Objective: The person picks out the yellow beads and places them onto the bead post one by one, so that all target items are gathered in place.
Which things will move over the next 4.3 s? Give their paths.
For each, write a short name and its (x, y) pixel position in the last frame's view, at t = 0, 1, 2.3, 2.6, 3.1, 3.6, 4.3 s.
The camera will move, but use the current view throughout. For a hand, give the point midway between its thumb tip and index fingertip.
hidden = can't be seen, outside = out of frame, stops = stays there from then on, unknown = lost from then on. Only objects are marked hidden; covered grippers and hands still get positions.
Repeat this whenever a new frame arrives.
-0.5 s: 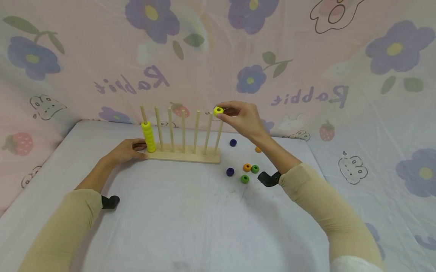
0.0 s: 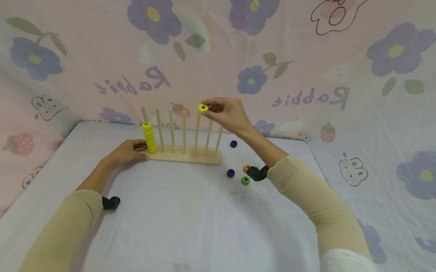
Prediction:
yellow bead: (203, 108) (174, 101) (147, 100) (143, 100) (142, 105) (143, 109) (145, 122)
right hand: (204, 108) (173, 102) (145, 100) (143, 100) (141, 105) (142, 108) (153, 95)

